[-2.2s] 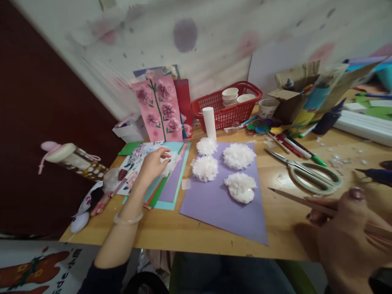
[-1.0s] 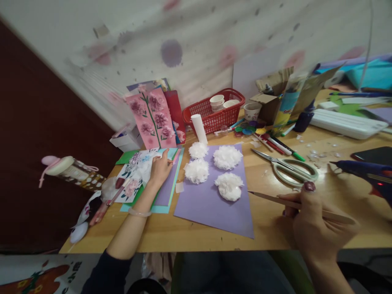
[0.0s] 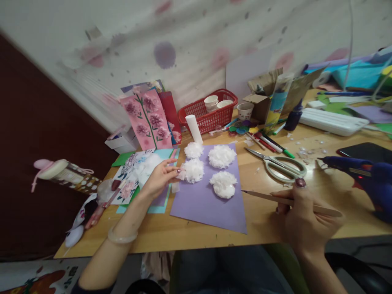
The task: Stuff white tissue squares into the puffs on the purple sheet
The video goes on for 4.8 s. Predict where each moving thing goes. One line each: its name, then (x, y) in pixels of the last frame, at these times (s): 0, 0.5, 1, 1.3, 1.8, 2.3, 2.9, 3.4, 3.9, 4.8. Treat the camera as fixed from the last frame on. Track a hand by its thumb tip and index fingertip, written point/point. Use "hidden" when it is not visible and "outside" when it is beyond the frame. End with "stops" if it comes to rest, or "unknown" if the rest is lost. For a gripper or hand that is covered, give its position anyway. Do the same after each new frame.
wooden pencil: (291, 203) (292, 206) (285, 225) (279, 222) (277, 225) (287, 227) (287, 227) (289, 229) (294, 200) (268, 193)
white tissue square: (181, 174) (188, 191) (220, 207) (216, 204) (222, 207) (226, 206) (231, 211) (232, 213) (218, 198) (230, 183)
left hand: (180, 170)/(178, 161) (189, 191)/(190, 180) (218, 201)/(217, 199) (218, 204)/(216, 195) (226, 206)/(223, 197) (232, 210)/(230, 200) (237, 209)/(234, 209) (237, 207)/(240, 209) (222, 196)/(218, 195) (228, 182)/(236, 182)
right hand: (294, 176)/(274, 193) (295, 177)/(276, 194) (295, 197)/(274, 217) (287, 196)/(270, 216) (285, 198)/(266, 216) (304, 200)/(274, 217) (300, 199)/(274, 218) (303, 201)/(273, 218) (302, 178)/(279, 194) (270, 175)/(256, 194)

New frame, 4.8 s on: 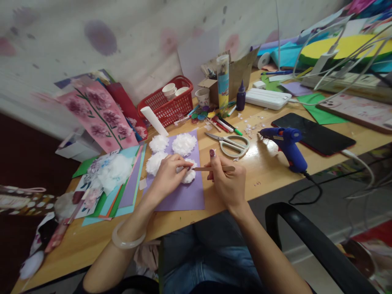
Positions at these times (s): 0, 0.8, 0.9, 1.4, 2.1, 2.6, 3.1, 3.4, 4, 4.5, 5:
wooden pencil: (213, 169) (200, 166) (201, 167) (226, 169) (219, 179) (209, 186) (208, 187) (202, 186) (205, 189) (204, 188) (207, 195)
white tissue square: (143, 184) (143, 184) (143, 184) (143, 184) (143, 188) (156, 188) (154, 186) (164, 196) (181, 197) stops
left hand: (188, 167)/(195, 166) (170, 193)/(175, 184) (170, 193)/(174, 184) (138, 189)/(143, 182) (134, 182)/(134, 184) (154, 192)/(153, 194) (151, 186)/(150, 190) (160, 195)/(156, 187) (177, 194)/(177, 181) (175, 192)/(174, 180) (179, 193)/(178, 184)
right hand: (211, 154)/(206, 172) (196, 152)/(197, 170) (196, 152)/(197, 170) (227, 146)/(217, 163) (218, 155)/(212, 174) (204, 163)/(205, 182) (203, 163)/(203, 183) (198, 165)/(199, 185) (203, 165)/(203, 187) (204, 162)/(204, 187) (207, 166)/(208, 193)

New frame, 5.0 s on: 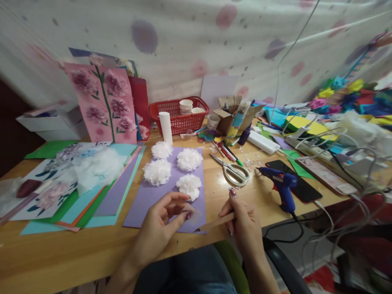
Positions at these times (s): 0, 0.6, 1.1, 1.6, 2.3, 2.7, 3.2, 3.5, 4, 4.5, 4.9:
wooden pencil: (224, 220) (230, 220) (232, 218) (234, 216) (240, 216) (241, 216) (240, 199) (230, 192) (229, 187) (228, 191) (223, 190)
white tissue square: (192, 213) (201, 221) (201, 224) (205, 227) (206, 223) (207, 222) (187, 203) (193, 192) (199, 184) (199, 184) hidden
left hand: (191, 212)/(188, 201) (198, 222)/(199, 205) (201, 231)/(202, 209) (201, 229)/(203, 211) (207, 223)/(206, 207) (205, 217)/(207, 206) (189, 207)/(189, 199) (192, 194)/(194, 192) (198, 186)/(199, 177) (195, 183)/(200, 174) (175, 196)/(175, 183)
right hand: (230, 190)/(220, 217) (242, 188)/(228, 217) (246, 187)/(232, 215) (245, 186)/(238, 213) (249, 187)/(242, 213) (250, 188)/(240, 213) (255, 182)/(233, 196) (237, 179)/(221, 191) (237, 176)/(220, 186) (233, 179)/(220, 191) (230, 178)/(216, 190)

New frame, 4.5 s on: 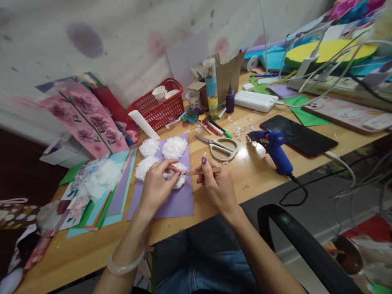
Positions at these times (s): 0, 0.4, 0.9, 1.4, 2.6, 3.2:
wooden pencil: (202, 171) (197, 172) (184, 173) (188, 174) (185, 176) (200, 186)
left hand: (176, 171)/(179, 161) (161, 188)/(161, 176) (167, 191)/(172, 179) (167, 190)/(174, 180) (165, 192)/(171, 180) (183, 193)/(190, 197)
right hand: (202, 159)/(197, 173) (198, 158)/(193, 173) (188, 155)/(187, 171) (182, 157)/(185, 172) (181, 158)/(186, 173) (211, 159)/(209, 180)

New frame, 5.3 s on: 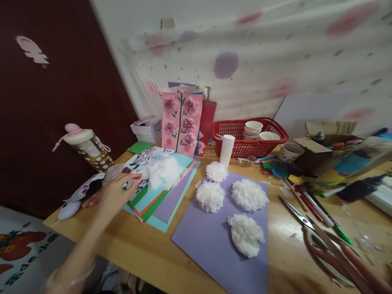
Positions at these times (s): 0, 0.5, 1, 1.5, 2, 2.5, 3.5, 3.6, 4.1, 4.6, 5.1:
wooden pencil: hidden hidden (329, 287) outside outside outside outside outside outside (312, 281) outside
white tissue square: hidden (151, 179) (188, 211) (248, 274) (252, 267) (253, 277) (265, 249) (264, 246) (265, 247) hidden hidden
left hand: (139, 181)/(141, 178) (148, 179)/(147, 181) (188, 211)/(182, 196) (249, 275)/(238, 236) (254, 270)/(240, 231) (260, 275)/(246, 238) (258, 243)/(262, 219) (257, 240)/(263, 217) (260, 238)/(269, 220) (224, 248)/(222, 222) (221, 247)/(221, 226)

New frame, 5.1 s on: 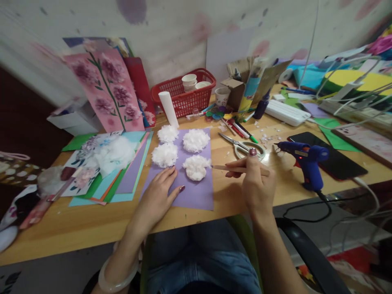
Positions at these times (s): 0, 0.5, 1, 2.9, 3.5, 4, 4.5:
wooden pencil: (239, 170) (231, 169) (227, 164) (252, 177) (254, 188) (241, 177) (232, 174)
white tissue square: hidden hidden hidden (149, 160) (215, 176) (207, 171) hidden
left hand: (181, 184)/(180, 172) (181, 185)/(181, 172) (181, 185)/(180, 173) (145, 163)/(147, 163) (212, 175)/(210, 178) (201, 176)/(201, 172) (184, 192)/(179, 172)
right hand: (249, 148)/(227, 166) (238, 148)/(222, 166) (232, 146)/(218, 163) (270, 163)/(246, 176) (265, 172)/(241, 183) (247, 162)/(229, 174) (239, 158)/(223, 172)

